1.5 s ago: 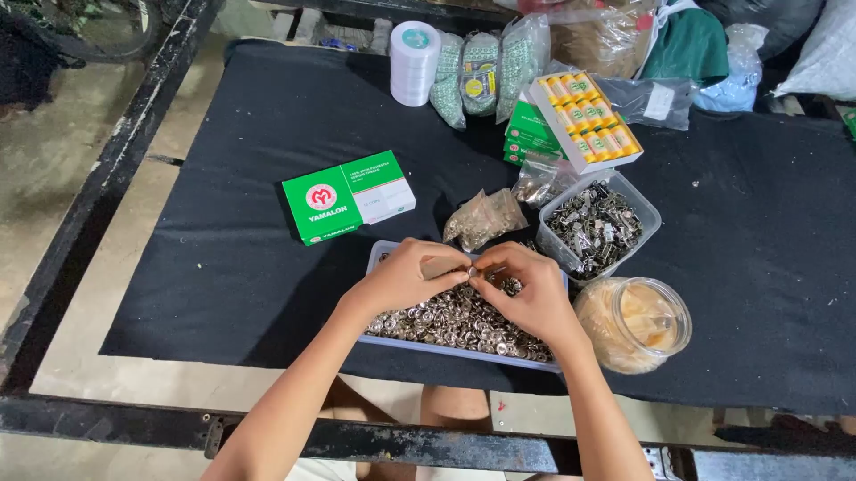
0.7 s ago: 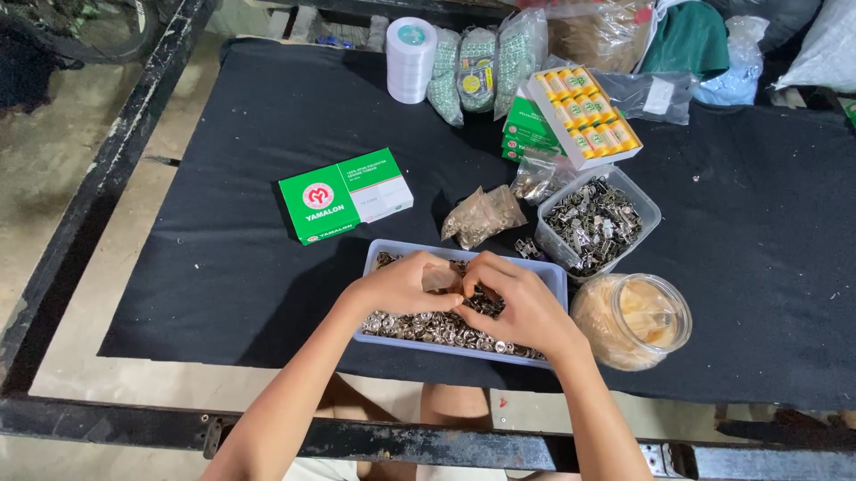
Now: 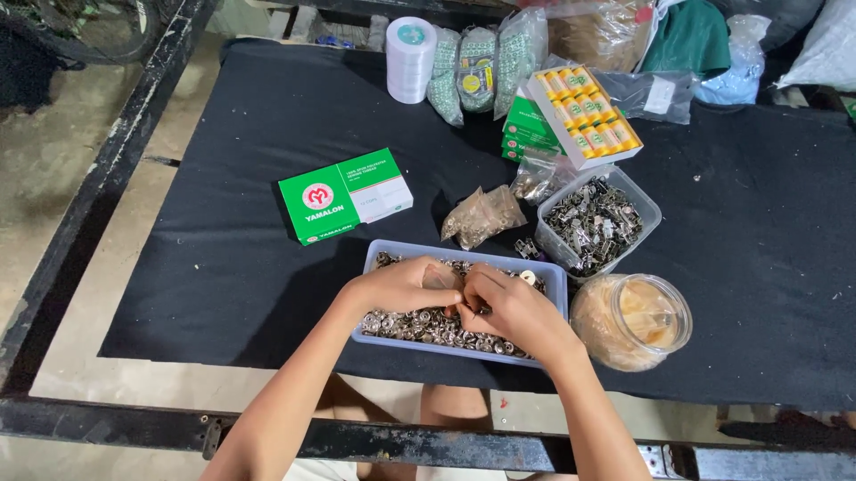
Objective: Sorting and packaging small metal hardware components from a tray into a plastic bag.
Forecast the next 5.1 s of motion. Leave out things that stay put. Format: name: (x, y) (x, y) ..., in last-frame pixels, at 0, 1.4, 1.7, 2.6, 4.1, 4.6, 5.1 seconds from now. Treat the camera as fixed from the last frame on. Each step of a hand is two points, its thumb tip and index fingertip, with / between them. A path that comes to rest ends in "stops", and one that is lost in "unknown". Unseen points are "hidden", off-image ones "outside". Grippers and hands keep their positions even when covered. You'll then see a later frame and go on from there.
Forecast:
small clear plastic bag: (441, 278) (447, 271) (447, 271) (445, 265) (446, 256) (447, 259) (453, 270)
left hand: (468, 298)/(468, 310) (470, 303)/(463, 254) (471, 304)/(469, 253) (469, 298)/(467, 243) (449, 246)/(474, 245) (455, 251)/(474, 248) (467, 279)/(476, 259)
right hand: (461, 304)/(479, 307) (482, 270)/(479, 267) (483, 269)/(480, 267) (482, 266)/(485, 259) (462, 310)/(459, 307) (472, 296)/(461, 289) (484, 265)/(497, 262)

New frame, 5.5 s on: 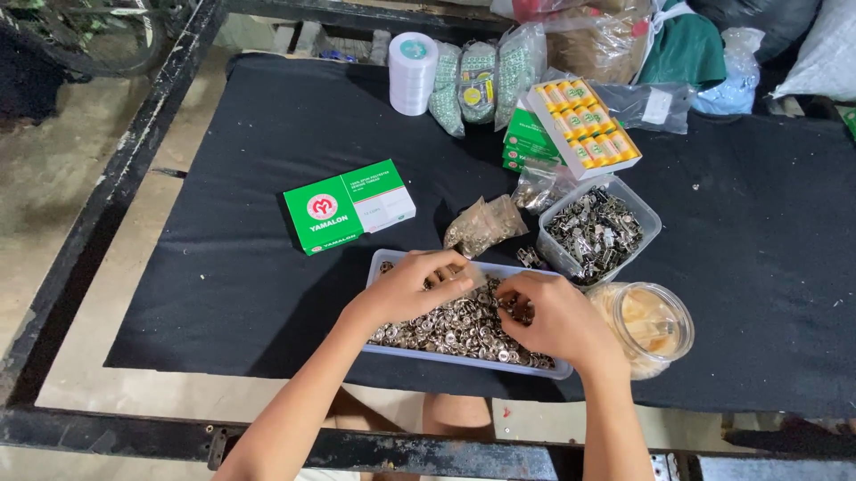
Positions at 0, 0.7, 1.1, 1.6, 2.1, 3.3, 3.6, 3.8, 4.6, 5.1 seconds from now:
small clear plastic bag: (459, 275) (458, 270) (440, 273) (440, 276) (444, 271) (439, 272) (440, 273) (440, 273) (438, 273) (442, 280)
right hand: (502, 311)/(498, 298) (500, 295)/(489, 284) (477, 296)/(470, 282) (473, 294)/(469, 283) (483, 291)/(468, 284) (479, 283)/(471, 270) (472, 292)/(464, 281) (473, 290)/(463, 282) (472, 291)/(465, 284) (469, 295)/(468, 291)

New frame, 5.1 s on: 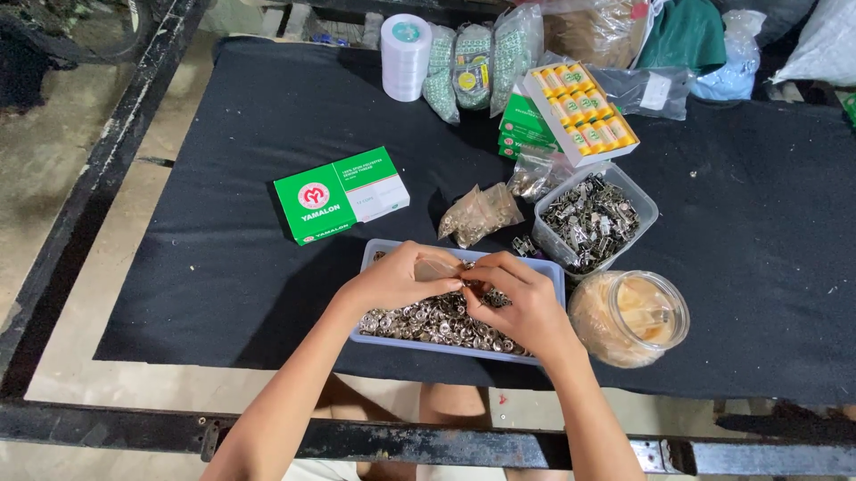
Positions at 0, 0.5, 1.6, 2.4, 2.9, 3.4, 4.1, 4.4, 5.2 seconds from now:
small clear plastic bag: (436, 270) (439, 277) (446, 270) (460, 262) (457, 270) (441, 250) (443, 256) (444, 257) (455, 261)
left hand: (463, 283)/(477, 270) (463, 297)/(478, 286) (469, 281)/(475, 263) (461, 276)/(474, 253) (474, 294)/(482, 247) (446, 256)/(455, 250) (454, 281)/(455, 248) (443, 271)/(459, 253) (445, 250)/(468, 248)
right hand: (463, 285)/(462, 280) (457, 297)/(458, 290) (479, 270)/(473, 261) (496, 264)/(495, 263) (482, 264)/(473, 257) (500, 277)/(491, 273) (479, 283)/(459, 262) (478, 282)/(465, 264) (490, 260)/(489, 254)

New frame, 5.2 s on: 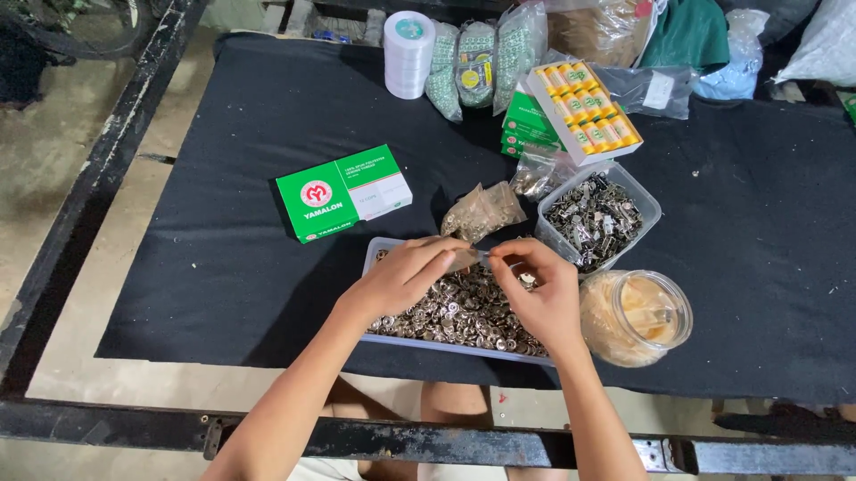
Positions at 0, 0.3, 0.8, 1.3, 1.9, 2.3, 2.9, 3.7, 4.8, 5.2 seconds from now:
small clear plastic bag: (459, 259) (454, 262) (452, 254) (448, 264) (450, 272) (448, 271) (444, 269) (442, 266) (450, 271) (459, 254)
left hand: (449, 249)/(471, 246) (468, 269)/(479, 253) (460, 256)/(471, 244) (468, 281)/(476, 252) (465, 292)/(479, 266) (465, 295)/(475, 264) (466, 277)/(469, 266) (461, 273)/(468, 266) (473, 292)/(478, 253) (464, 260)/(474, 248)
right hand: (494, 258)/(493, 252) (485, 263)/(479, 256) (481, 302)/(474, 290) (479, 300)/(468, 289) (477, 306)/(469, 292) (484, 284)/(475, 276) (476, 287)/(467, 274) (483, 275)/(477, 265) (483, 264)/(478, 264) (483, 264)/(481, 250)

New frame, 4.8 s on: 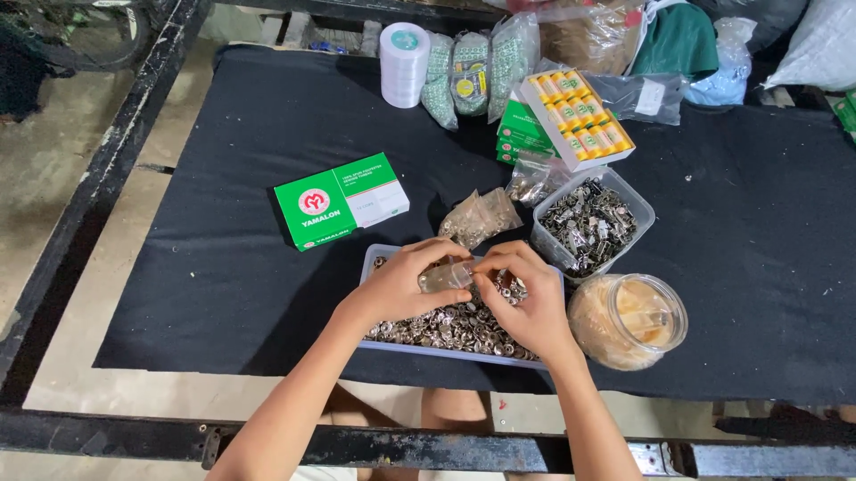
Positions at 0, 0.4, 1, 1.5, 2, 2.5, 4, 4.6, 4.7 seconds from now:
small clear plastic bag: (447, 277) (455, 259) (444, 256) (439, 263) (444, 266) (446, 270) (445, 259) (450, 265) (447, 256)
left hand: (470, 297)/(474, 259) (461, 265)/(471, 253) (460, 260)/(469, 236) (464, 282)/(469, 252) (464, 268)/(474, 256) (467, 288)/(473, 252) (463, 273)/(468, 238) (464, 279)/(468, 246) (455, 262)/(460, 241)
right hand: (479, 270)/(474, 269) (479, 269)/(478, 255) (461, 295)/(449, 285) (473, 279)/(464, 263) (483, 268)/(472, 261) (483, 263)/(475, 256) (463, 295)/(454, 292) (486, 262)/(473, 254) (487, 269)/(481, 265)

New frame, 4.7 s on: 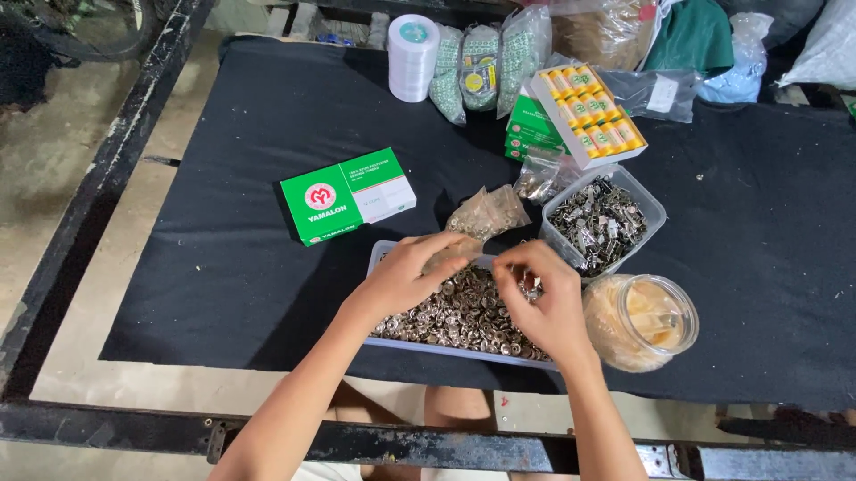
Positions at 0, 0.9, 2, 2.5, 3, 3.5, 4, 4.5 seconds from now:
small clear plastic bag: (455, 253) (459, 255) (458, 254) (468, 255) (468, 266) (468, 256) (466, 264) (466, 302)
left hand: (463, 259)/(468, 238) (456, 251)/(473, 244) (462, 257)/(479, 245) (464, 255)/(481, 247) (472, 275)/(484, 255) (467, 265)/(485, 249) (470, 263)/(485, 257) (479, 322)/(479, 285)
right hand: (495, 267)/(490, 262) (474, 287)/(468, 283) (493, 298)/(488, 293) (505, 274)/(496, 268) (504, 262)/(491, 263) (498, 293)/(491, 277) (499, 278)/(490, 276) (494, 302)/(491, 300)

